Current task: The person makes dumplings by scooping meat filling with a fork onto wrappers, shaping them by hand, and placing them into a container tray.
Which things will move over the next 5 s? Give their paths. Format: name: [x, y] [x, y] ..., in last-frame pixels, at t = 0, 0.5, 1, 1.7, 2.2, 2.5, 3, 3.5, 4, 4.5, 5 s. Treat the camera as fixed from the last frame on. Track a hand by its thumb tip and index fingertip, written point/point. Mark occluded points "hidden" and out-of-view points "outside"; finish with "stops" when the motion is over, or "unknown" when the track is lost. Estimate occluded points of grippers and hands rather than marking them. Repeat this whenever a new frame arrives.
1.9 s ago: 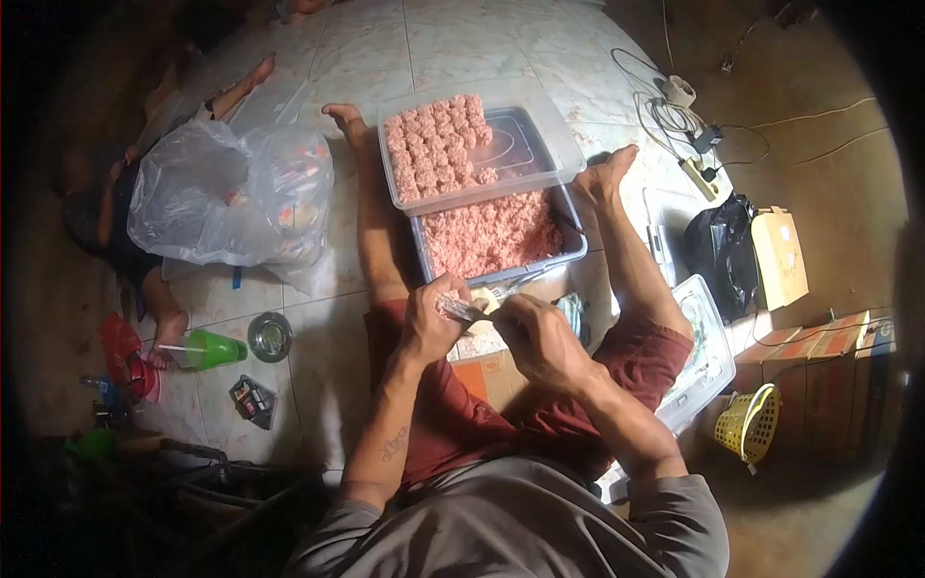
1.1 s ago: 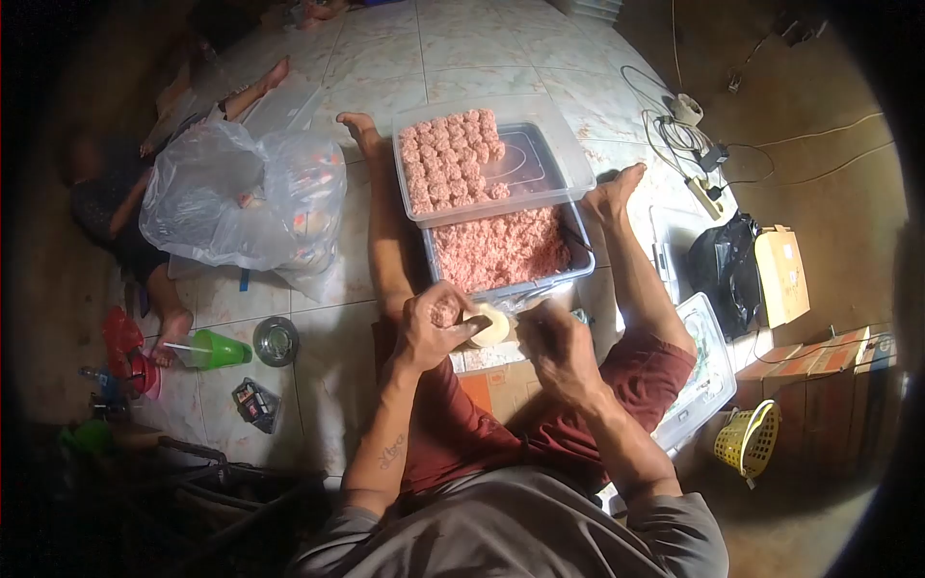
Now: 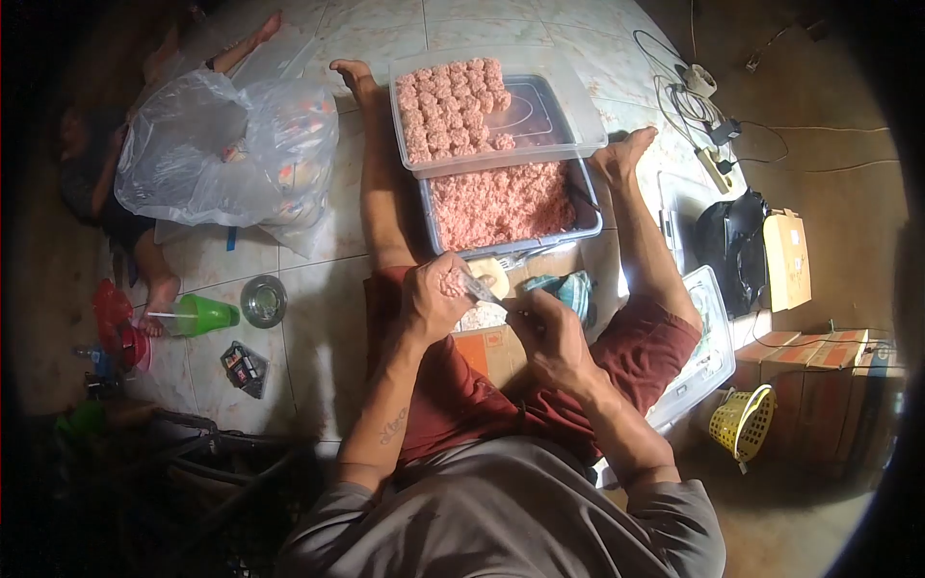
metal fork: [487, 295] [489, 287] [555, 221] [482, 231] [482, 231] [482, 231] [484, 218] [485, 208] [486, 198] [483, 220] [480, 224]
pink meat dumpling: [454, 282] [458, 273] [453, 259] [531, 123] [523, 145] stops
pink meat dumpling: hidden hidden hidden hidden hidden hidden hidden hidden [477, 283] [485, 294] [483, 313]
left hand: [484, 288]/[465, 280] [490, 285]/[470, 266] [491, 276]/[468, 260] [485, 263]/[478, 222] [474, 300]/[474, 285] [483, 296]/[479, 287] [484, 297]/[479, 286] [487, 297]/[483, 285] [491, 292]/[479, 281] [495, 299]/[478, 277] [497, 310]/[494, 306]
right hand: [518, 316]/[516, 311] [513, 301]/[512, 294] [561, 238]/[560, 224] [527, 124]/[533, 122] [533, 123]/[520, 117] [501, 134]/[497, 140] [508, 131]/[499, 141] [469, 226]/[492, 219] [504, 193]/[507, 196] [487, 210]/[490, 210] [490, 220]/[489, 218]

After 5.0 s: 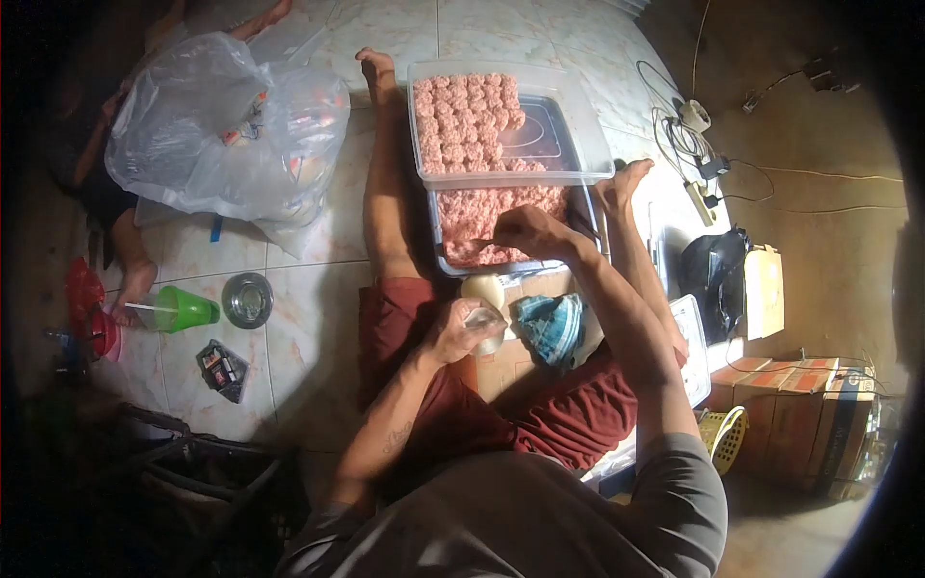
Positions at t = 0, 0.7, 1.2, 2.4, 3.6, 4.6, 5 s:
metal fork: [487, 241] [484, 279] [483, 218] [477, 287] [508, 282] [498, 316] [509, 300]
pink meat dumpling: [486, 331] [456, 268] [425, 296] [434, 292] [437, 278] [444, 291] [452, 284]
left hand: [500, 329]/[496, 325] [394, 241]/[465, 223] [379, 271]/[423, 270] [388, 261]/[449, 258] [482, 290]/[456, 278] [476, 311]/[460, 274] [489, 301]/[465, 277]
right hand: [498, 239]/[497, 237] [506, 302]/[497, 283] [497, 220]/[494, 219] [516, 311]/[496, 293] [528, 298]/[517, 288] [508, 340]/[489, 334] [518, 327]/[507, 314]

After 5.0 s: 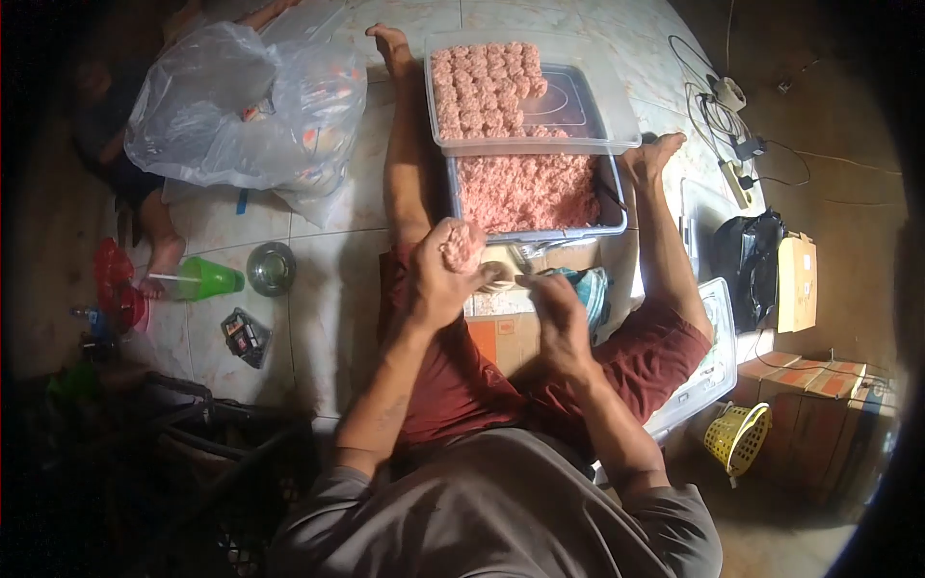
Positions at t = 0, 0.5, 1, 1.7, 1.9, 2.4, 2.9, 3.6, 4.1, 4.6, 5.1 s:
metal fork: [525, 269] [523, 273] [521, 278] [520, 262] [530, 266] [517, 261] [535, 273] [555, 208] hidden hidden hidden
pink meat dumpling: [462, 249] [482, 267] [462, 253] [462, 262] [468, 261] [478, 269] [488, 253] [499, 247] [530, 98] [533, 119] [533, 119]
left hand: [501, 268]/[476, 242] [525, 299]/[493, 263] [500, 266]/[472, 258] [504, 288]/[493, 267] [503, 282]/[489, 257] [515, 294]/[507, 264] [522, 268]/[502, 254] [529, 264]/[508, 238] [496, 264]/[497, 256] [496, 266]/[492, 261] [504, 280]/[504, 269]
right hand: [533, 296]/[522, 283] [507, 304]/[501, 309] [550, 298]/[542, 284] [549, 295]/[542, 282] [558, 287]/[554, 276] [549, 293]/[544, 285] [547, 294]/[548, 287] [549, 240]/[559, 191] [536, 90]/[539, 87] [567, 75]/[562, 75] [574, 196]/[577, 197]

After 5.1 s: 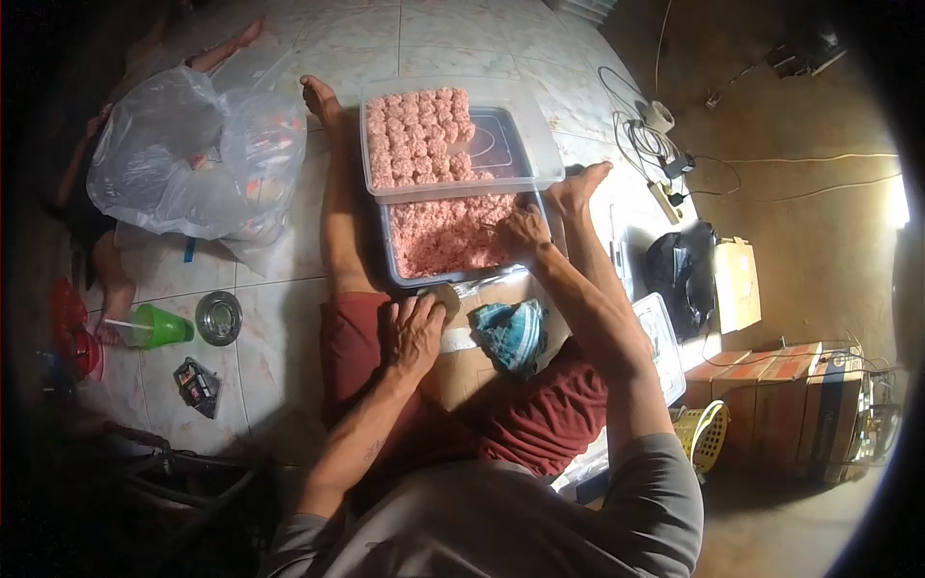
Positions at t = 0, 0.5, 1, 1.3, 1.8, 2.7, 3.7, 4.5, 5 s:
metal fork: hidden [468, 252] [484, 250] [495, 227] [457, 278] [468, 290] [478, 297] [468, 321] [451, 317]
pink meat dumpling: hidden [440, 318] [439, 316] [454, 269] [422, 267] [400, 293] [416, 292] [401, 294] [415, 293]
left hand: [440, 320]/[439, 309] [443, 325]/[436, 316] [442, 310]/[440, 301] [405, 241]/[461, 245] [365, 243]/[432, 229] [356, 274]/[410, 273] [450, 309]/[428, 291] [438, 317]/[412, 292] [451, 308]/[424, 287]
right hand: [503, 234]/[507, 235] [479, 245]/[481, 250] [494, 251]/[493, 250] [514, 234]/[508, 226] [488, 304]/[475, 279] [485, 302]/[476, 288] [486, 313]/[483, 307] [475, 340]/[464, 338] [468, 338]/[458, 330]

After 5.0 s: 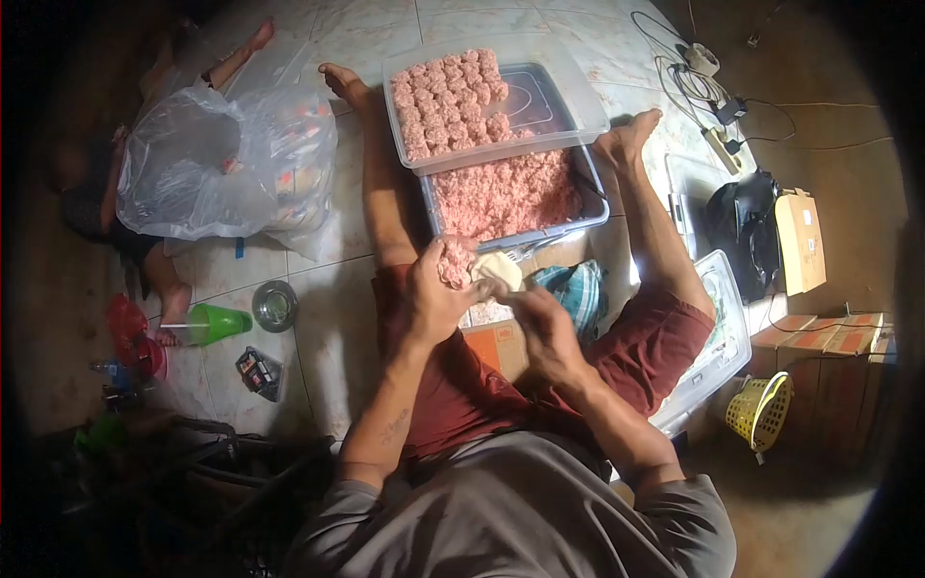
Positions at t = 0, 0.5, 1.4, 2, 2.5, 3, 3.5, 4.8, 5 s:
metal fork: [499, 286] [492, 260] [480, 215] [460, 286] [477, 208] [479, 213] [526, 254] [492, 279] [487, 272]
pink meat dumpling: [457, 264] [466, 292] [404, 296] [434, 282] [393, 285] [400, 286] [433, 265] [454, 271] [459, 273]
left hand: [496, 278]/[466, 257] [502, 304]/[479, 291] [444, 308]/[423, 280] [470, 290]/[449, 277] [435, 291]/[415, 274] [439, 290]/[421, 272] [478, 278]/[453, 258] [492, 274]/[466, 258] [494, 274]/[463, 260]
right hand: [518, 307]/[506, 299] [499, 315]/[484, 299] [498, 212]/[501, 214] [492, 293]/[482, 289] [497, 203]/[495, 202] [496, 206]/[495, 211] [550, 270]/[546, 265] [531, 300]/[529, 292] [521, 293]/[518, 287]

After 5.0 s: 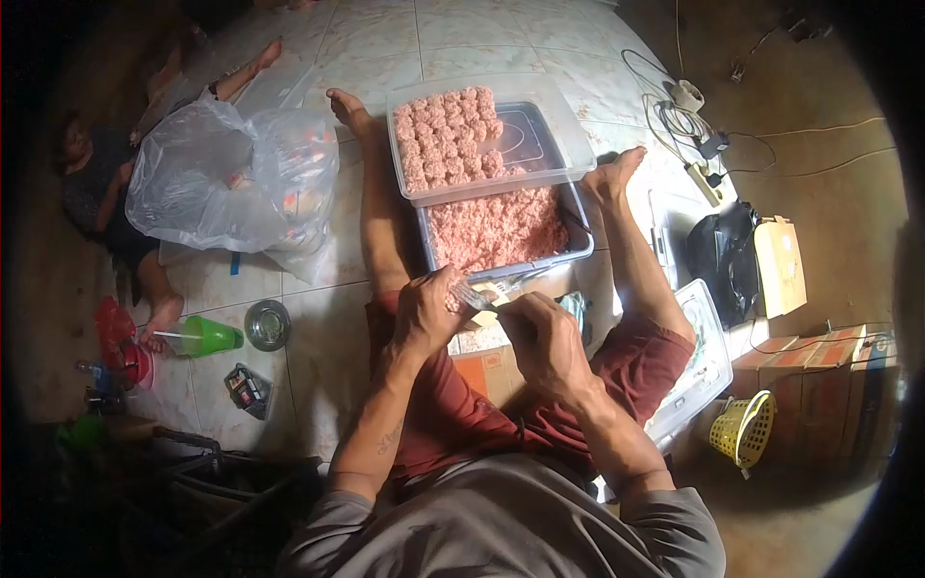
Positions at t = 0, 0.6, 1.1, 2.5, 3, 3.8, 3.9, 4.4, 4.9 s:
metal fork: [478, 301] [498, 313] [524, 305] [547, 236] stops
pink meat dumpling: [454, 299] [466, 305] [435, 296] [513, 175] [510, 155] stops
blue plaid cloth: [572, 309] [572, 309] [572, 309] [572, 309] [572, 309] [572, 309] [572, 309] [568, 319] [596, 299]
left hand: [487, 301]/[458, 287] [494, 319]/[479, 296] [469, 307]/[452, 295] [450, 268]/[452, 243] [384, 269]/[415, 258] [386, 271]/[421, 263] [391, 270]/[427, 265] [425, 244]/[500, 248] [518, 309]/[526, 298]
right hand: [512, 317]/[510, 312] [530, 330]/[524, 316] [550, 324]/[550, 312] [506, 176]/[505, 170] [498, 148]/[494, 143] [574, 274]/[565, 264] [565, 302]/[562, 294] [562, 327]/[562, 317] [590, 293]/[595, 299]

